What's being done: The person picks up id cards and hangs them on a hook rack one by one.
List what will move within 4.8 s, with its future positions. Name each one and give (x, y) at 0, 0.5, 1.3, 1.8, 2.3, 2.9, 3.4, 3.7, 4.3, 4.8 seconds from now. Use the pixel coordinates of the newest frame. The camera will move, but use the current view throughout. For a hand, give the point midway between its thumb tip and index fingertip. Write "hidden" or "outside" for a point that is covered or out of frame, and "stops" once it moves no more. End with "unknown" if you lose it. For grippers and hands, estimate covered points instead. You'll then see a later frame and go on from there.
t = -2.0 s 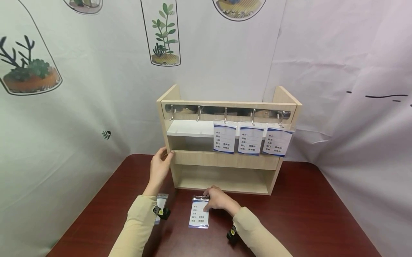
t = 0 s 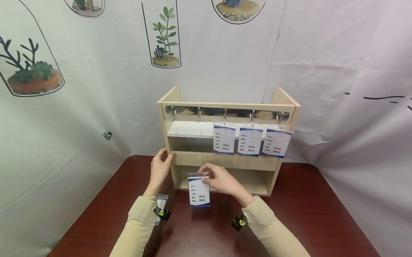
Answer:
blue and white ID card: (199, 191) (198, 185) (193, 178) (190, 169) (195, 150) (196, 139) (194, 140) stops
right hand: (197, 178) (197, 173) (192, 165) (192, 154) (198, 133) (198, 121) stops

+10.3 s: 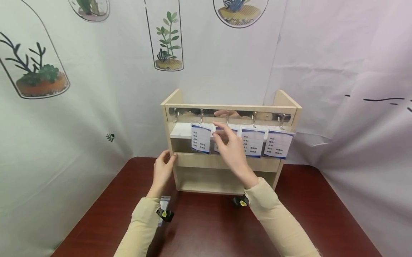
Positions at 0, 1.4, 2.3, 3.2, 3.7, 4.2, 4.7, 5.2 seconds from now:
left hand: (171, 153) (170, 152) (171, 152) (171, 153) (167, 157) (154, 171) (147, 190) (149, 198)
right hand: (211, 129) (296, 142) (297, 162) (282, 164) stops

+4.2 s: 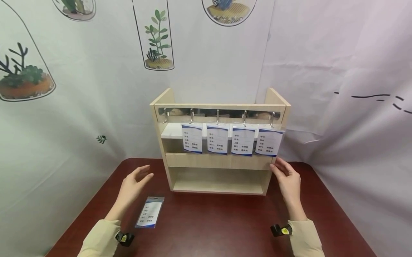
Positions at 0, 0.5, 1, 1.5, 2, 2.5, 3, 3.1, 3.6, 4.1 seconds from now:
blue and white ID card: (150, 212) (150, 212) (150, 212) (151, 211) (153, 213) (153, 214) (154, 214) (154, 214) (151, 208) (153, 192)
left hand: (145, 172) (139, 191) (142, 200) (144, 202) (150, 205) (150, 206) (150, 205) (150, 204) (151, 193) (150, 177)

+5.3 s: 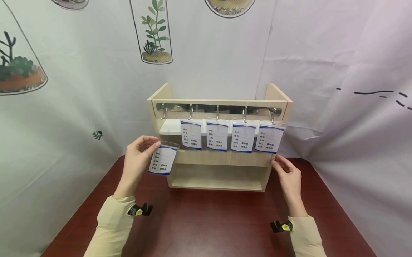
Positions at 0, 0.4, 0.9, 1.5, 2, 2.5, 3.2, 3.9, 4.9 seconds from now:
blue and white ID card: (163, 158) (163, 148) (164, 139) (165, 138) (161, 139) (157, 139) stops
left hand: (153, 141) (151, 130) (148, 120) (148, 118) (148, 118) (148, 115) stops

